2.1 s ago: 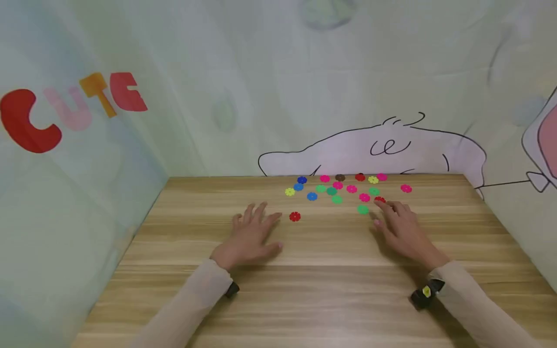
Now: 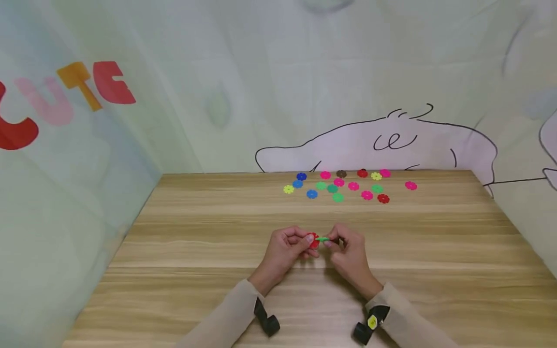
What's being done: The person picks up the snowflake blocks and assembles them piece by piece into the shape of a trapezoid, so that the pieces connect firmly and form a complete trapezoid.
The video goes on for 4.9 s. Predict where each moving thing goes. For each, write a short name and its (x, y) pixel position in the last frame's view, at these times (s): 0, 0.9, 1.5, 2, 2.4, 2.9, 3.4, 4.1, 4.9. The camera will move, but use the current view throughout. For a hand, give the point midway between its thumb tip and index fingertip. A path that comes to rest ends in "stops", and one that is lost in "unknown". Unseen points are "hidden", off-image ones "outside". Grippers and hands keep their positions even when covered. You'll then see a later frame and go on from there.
green snowflake block: (323, 239) (323, 237) (324, 239) (323, 239) (323, 239) (323, 241) (325, 243) (314, 239) (309, 237)
red snowflake block: (383, 198) (384, 198) (384, 206) (382, 213) (345, 233) (336, 238) (335, 239) (324, 237) (317, 232)
pink snowflake block: (367, 195) (367, 195) (367, 195) (367, 195) (367, 195) (367, 195) (367, 195) (367, 195) (357, 210)
right hand: (315, 243) (373, 195) (370, 206) (367, 212) (330, 236) (323, 242) (321, 243) (334, 210) (347, 207)

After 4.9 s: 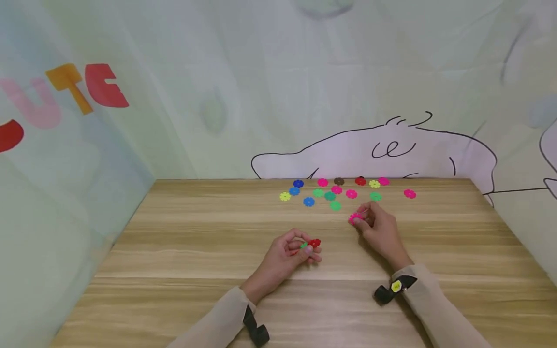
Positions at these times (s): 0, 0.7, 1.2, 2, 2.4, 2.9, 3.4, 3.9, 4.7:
green snowflake block: (305, 247) (310, 255) (308, 257) (308, 258) (308, 257) (308, 256) (308, 257) (308, 261) (308, 267)
red snowflake block: (314, 243) (317, 248) (316, 252) hidden hidden hidden hidden hidden (314, 259)
pink snowflake block: (355, 219) (332, 242) (324, 246) (322, 242) (319, 239) (317, 237) (318, 237) (319, 241) (317, 247)
green snowflake block: (335, 205) (335, 205) (335, 205) (335, 205) (335, 204) (336, 212) (336, 227) (333, 237) (327, 243)
right hand: (345, 215) (319, 238) (313, 243) (327, 218) (326, 201) (326, 209) (323, 225) (321, 235) (316, 244)

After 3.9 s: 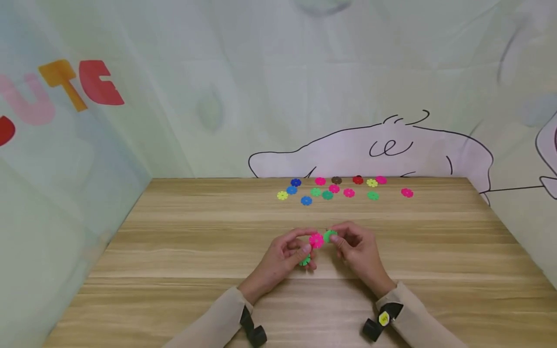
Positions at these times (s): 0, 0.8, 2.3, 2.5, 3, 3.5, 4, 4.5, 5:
red snowflake block: hidden (296, 276) (302, 282) (300, 283) (297, 285) (297, 289) (296, 291) stops
green snowflake block: (305, 260) (306, 266) (304, 269) (303, 270) (300, 272) (301, 277) stops
red snowflake block: hidden (311, 257) (306, 259) (305, 260) (302, 261) (301, 266) stops
pink snowflake block: (316, 240) (314, 246) (309, 247) (308, 249) (307, 251) (307, 257) (303, 252) stops
green snowflake block: (330, 236) (324, 241) (317, 240) (316, 241) (313, 243) (315, 247) (316, 250) hidden hidden
green snowflake block: (373, 195) (373, 195) (366, 203) (362, 212) (356, 223) (331, 239) (326, 244) (320, 246) (321, 245)
left hand: (304, 238) (304, 245) (303, 239) (302, 240) (300, 241) (302, 247) (304, 250) (303, 248) (306, 242)
right hand: (318, 234) (314, 243) (353, 203) (350, 213) (343, 222) (319, 238) (313, 242) (308, 243) (336, 209)

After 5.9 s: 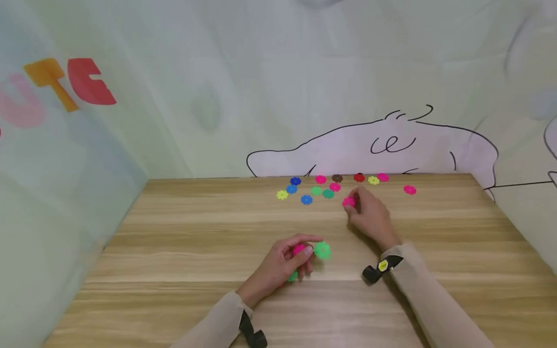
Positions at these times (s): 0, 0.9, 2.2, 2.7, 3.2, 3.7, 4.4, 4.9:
green snowflake block: (322, 250) (318, 245) (316, 243) stops
pink snowflake block: (349, 203) (332, 239) (326, 240) stops
teal snowflake block: (328, 194) (328, 194) (328, 194) (328, 194) (331, 198) (333, 221) (334, 235) (334, 239)
right hand: (336, 203) (318, 242) (312, 243) (323, 194) (318, 198) (321, 217) (322, 229) (321, 232)

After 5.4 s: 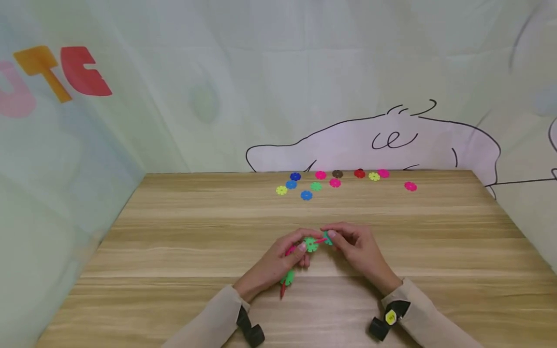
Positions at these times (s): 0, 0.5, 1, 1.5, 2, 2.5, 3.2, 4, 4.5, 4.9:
red snowflake block: (283, 291) (282, 316) (285, 320) stops
green snowflake block: (289, 277) (282, 301) stops
pink snowflake block: (291, 251) (285, 278) stops
green snowflake block: (311, 245) (301, 262) (301, 264) (304, 265) (303, 264) (301, 262) stops
teal snowflake block: (328, 238) (317, 245) (319, 247) (320, 246) (318, 245) (319, 246) (316, 244) stops
pink snowflake block: (335, 183) (335, 183) (335, 183) (335, 189) (328, 225) (330, 238) (326, 236) (321, 233) stops
pink snowflake block: (410, 187) (410, 187) (410, 187) (410, 187) (410, 187) (410, 187) (410, 187) (410, 187) (393, 193) (360, 212)
right hand: (313, 231) (308, 232) (329, 189) (324, 188) (317, 222) (319, 238) (325, 218) (397, 185) (377, 193) (346, 211)

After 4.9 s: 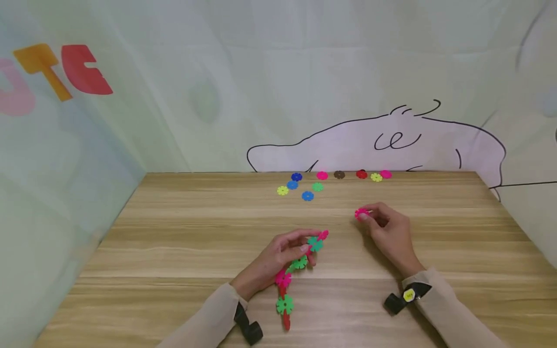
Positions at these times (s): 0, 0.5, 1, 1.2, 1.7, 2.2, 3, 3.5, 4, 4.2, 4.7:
red snowflake block: (286, 322) (286, 323) (295, 333) (294, 331) (284, 332) (294, 325) (310, 332) stops
green snowflake block: (285, 304) (284, 306) (291, 315) (291, 314) (282, 314) (290, 309) (301, 319) stops
red snowflake block: (283, 291) (283, 293) (287, 302) (287, 301) (280, 301) (286, 294) (293, 306) (289, 309) stops
pink snowflake block: (283, 279) (283, 281) (286, 289) (286, 288) (281, 288) (285, 284) (287, 295) (282, 298) stops
green snowflake block: (289, 270) (289, 271) (292, 278) (292, 276) (288, 277) (290, 272) (290, 283) (284, 286) stops
green snowflake block: (299, 262) (299, 264) (301, 270) (302, 269) (299, 272) (299, 264) (296, 270) (288, 273) stops
teal snowflake block: (315, 244) (314, 244) (314, 249) (315, 250) (316, 253) (312, 243) (302, 243) (292, 244) stops
pink snowflake block: (323, 235) (321, 235) (321, 240) (322, 240) (338, 235) (335, 238) (324, 240) (314, 238) stops
pink snowflake block: (362, 214) (328, 241) (325, 245) (326, 248) (328, 253) (323, 241) (313, 240) hidden hidden hidden hidden
blue snowflake block: (307, 195) (307, 195) (307, 195) (307, 195) (307, 195) (307, 195) (307, 195) (307, 195) (311, 209) (317, 217) (326, 235)
right hand: (348, 212) (316, 241) (315, 246) (314, 242) (325, 231) (325, 234) (313, 238) (308, 198) (302, 208) (309, 217) (316, 236)

